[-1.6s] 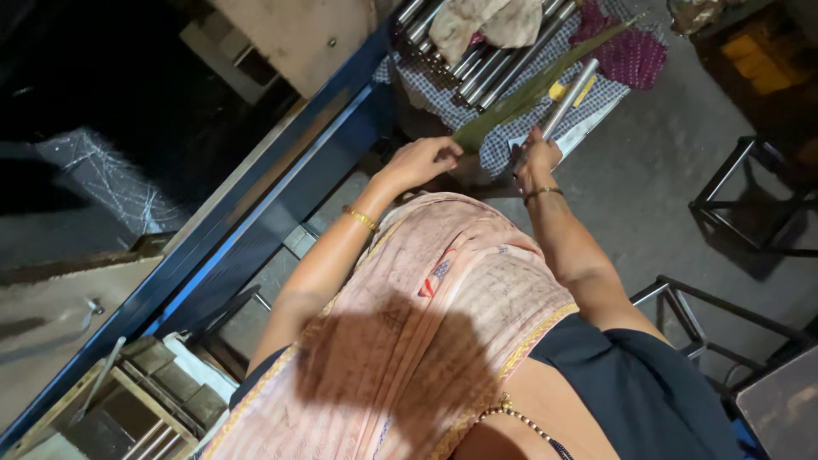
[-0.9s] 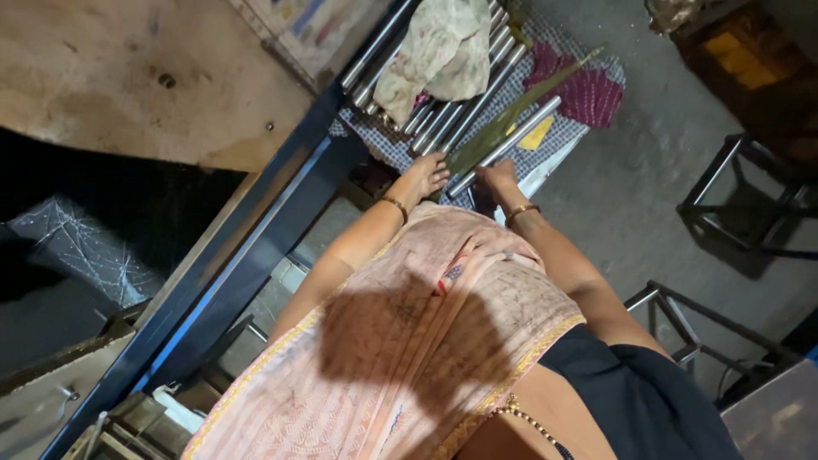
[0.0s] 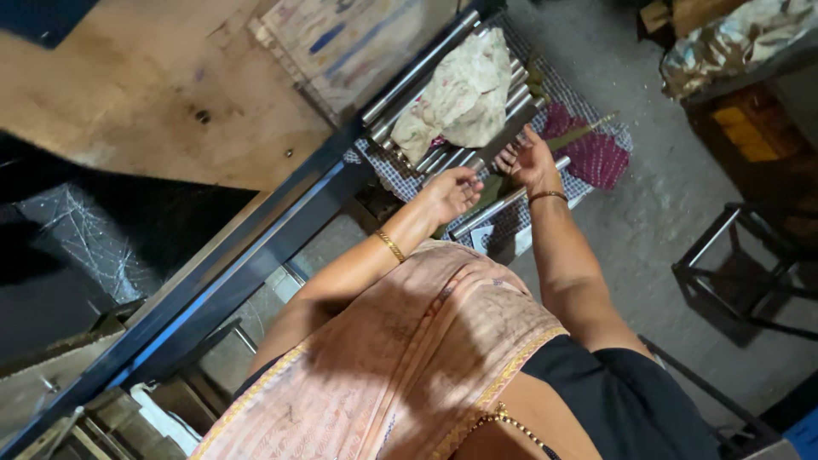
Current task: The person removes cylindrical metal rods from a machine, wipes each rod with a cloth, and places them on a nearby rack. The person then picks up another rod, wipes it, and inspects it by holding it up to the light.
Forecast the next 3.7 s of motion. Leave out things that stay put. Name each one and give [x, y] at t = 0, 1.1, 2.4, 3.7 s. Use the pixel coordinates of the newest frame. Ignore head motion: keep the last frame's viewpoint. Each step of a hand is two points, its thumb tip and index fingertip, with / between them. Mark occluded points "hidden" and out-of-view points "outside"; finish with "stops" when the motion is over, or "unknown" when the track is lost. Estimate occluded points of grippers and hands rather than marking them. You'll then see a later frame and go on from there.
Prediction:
dark steel tube with bright ends: [501, 139] [384, 207] [50, 47] [55, 62]
left hand: [476, 166]/[475, 174] [256, 370]/[258, 361] outside outside
right hand: [521, 111]/[502, 122] [303, 320]/[303, 309] outside outside

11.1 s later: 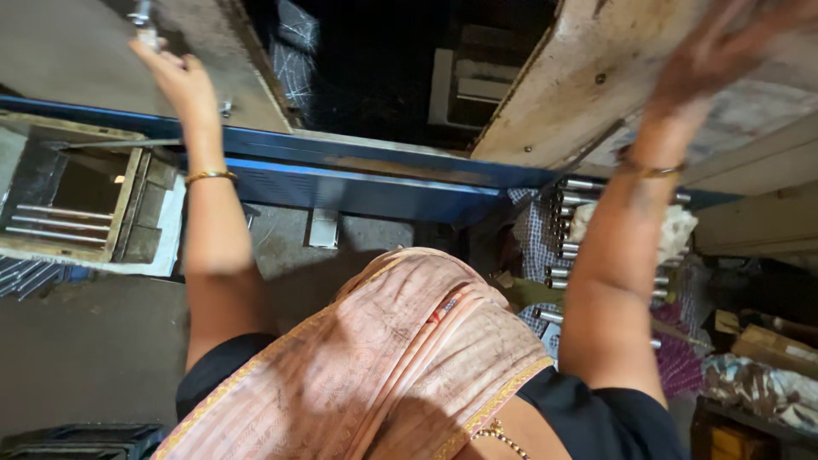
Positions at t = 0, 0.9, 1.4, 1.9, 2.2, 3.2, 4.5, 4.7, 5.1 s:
off-white rag with pink patch: [645, 230] [645, 230] [645, 230] [645, 230] [645, 230] [639, 227] [562, 233] [533, 224] [572, 270]
sliding machine door with metal handle: [115, 64] [307, 48] [366, 64] [322, 90] stops
left hand: [187, 46]/[109, 11] [393, 90]/[386, 83] [454, 99]/[451, 88] [415, 180]/[406, 150] [390, 257]/[400, 249] [515, 253]/[521, 248] [603, 207]/[622, 205] [588, 199]/[600, 194] [646, 251]/[658, 229]
right hand: outside [570, 21]/outside [594, 16]/outside unknown

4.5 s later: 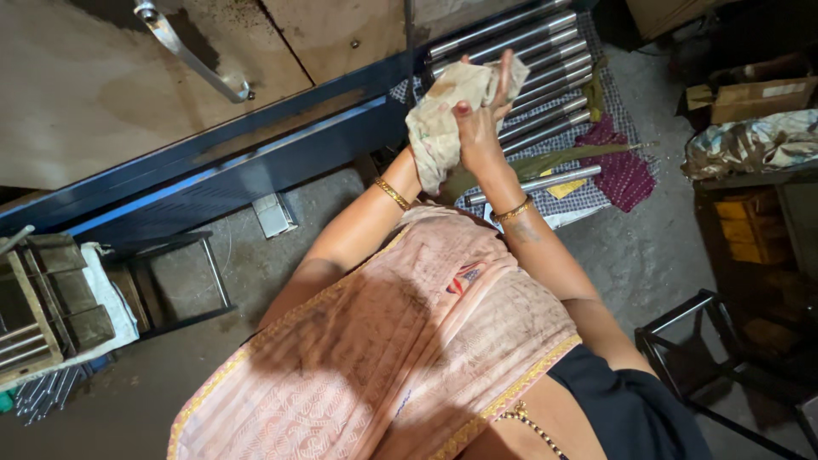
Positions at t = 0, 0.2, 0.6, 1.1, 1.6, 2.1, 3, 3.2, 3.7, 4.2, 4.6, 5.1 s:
shiny steel tube: [534, 184] [534, 184] [534, 184] [534, 184] [534, 184] [545, 189] [575, 160] [515, 113] [469, 154] [524, 149] [505, 119] [496, 78]
off-white rag with pink patch: [458, 115] [430, 120] [481, 149] [477, 107] [444, 129] [445, 156] [460, 138] [523, 127] [436, 113] [448, 108] [529, 109] [548, 146]
left hand: [464, 72]/[485, 58] [447, 71]/[462, 56] [524, 98]/[530, 66] [495, 92]/[506, 77] [454, 98]/[467, 88] [451, 134]/[463, 129] [483, 112]/[494, 104] [530, 125]/[538, 114] [448, 71]/[451, 65] [463, 81]/[470, 75] [524, 96]/[529, 88] [566, 177]/[569, 170]
right hand: [464, 105]/[465, 74] [502, 95]/[474, 86] [536, 119]/[546, 47] [497, 124]/[475, 106] [496, 160]/[488, 151] [515, 177]/[518, 191] [557, 196]/[558, 183] [518, 182]/[527, 147] [500, 217]/[494, 166] [543, 233]/[553, 177] [583, 188]/[557, 159] [650, 174]/[621, 103]

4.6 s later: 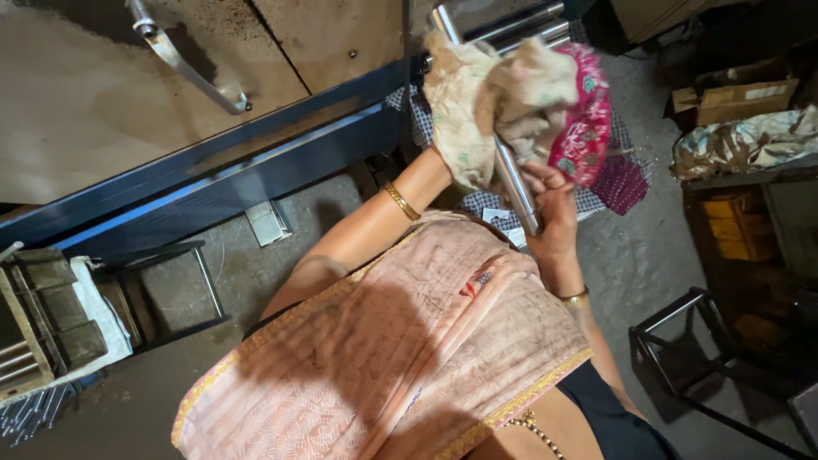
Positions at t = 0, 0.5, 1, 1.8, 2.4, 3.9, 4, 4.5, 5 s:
shiny steel tube: [487, 121] [476, 82] [463, 110] [445, 133] [402, 104] [365, 123] [368, 124] [348, 140] [378, 143]
olive green cloth swab: [551, 154] [551, 154] [551, 154] [551, 154] [551, 154] [551, 154] [551, 154] [551, 154] [566, 170]
off-white rag with pink patch: [511, 112] [531, 150] [496, 180] [497, 192] [557, 117] [544, 146] [544, 123] [486, 99] [486, 99]
left hand: [504, 99]/[509, 91] [547, 177]/[551, 171] [463, 173]/[477, 160] [424, 68]/[416, 107] [353, 43]/[360, 77] [265, 68]/[280, 100] [267, 71]/[281, 105] [264, 98]/[274, 129] [324, 105]/[324, 131]
right hand: [562, 187]/[538, 159] [621, 171]/[593, 104] [511, 215]/[519, 173] [517, 238]/[487, 193] [499, 186]/[511, 157] [534, 143]/[538, 118] [527, 123]/[532, 102] [525, 156]/[528, 169] [520, 175]/[523, 176]

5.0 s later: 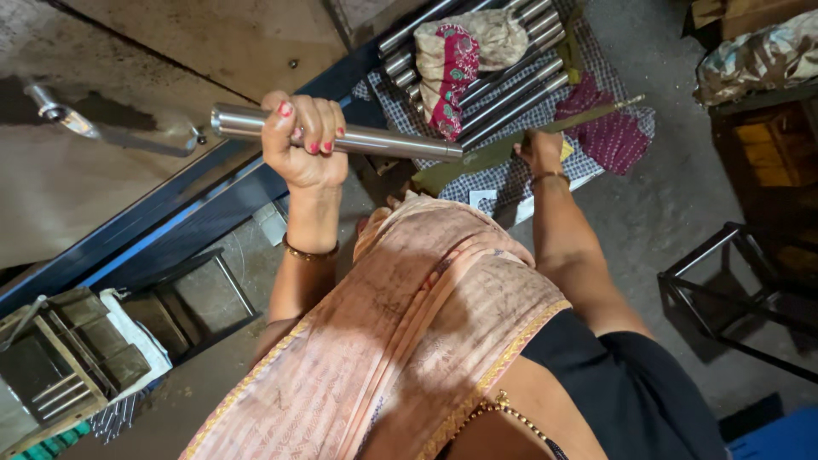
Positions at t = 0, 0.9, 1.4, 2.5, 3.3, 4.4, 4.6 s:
shiny steel tube: [339, 137] [164, 168] [156, 249] [175, 396] [263, 313] [366, 254] [360, 255]
olive green cloth swab: [527, 138] [474, 216] outside [315, 417] outside [342, 360] [377, 327]
left hand: [282, 106]/[290, 131] outside/[52, 217] outside/[42, 310] outside/[61, 459] [251, 271]/[259, 288] [404, 233]/[400, 227] [405, 230]/[403, 223]
right hand: [518, 130]/[521, 130] [586, 133]/[590, 118] [526, 162]/[505, 154] [512, 150]/[508, 187] [333, 254]/[316, 245] [429, 174]/[422, 184] [473, 150]/[464, 162]

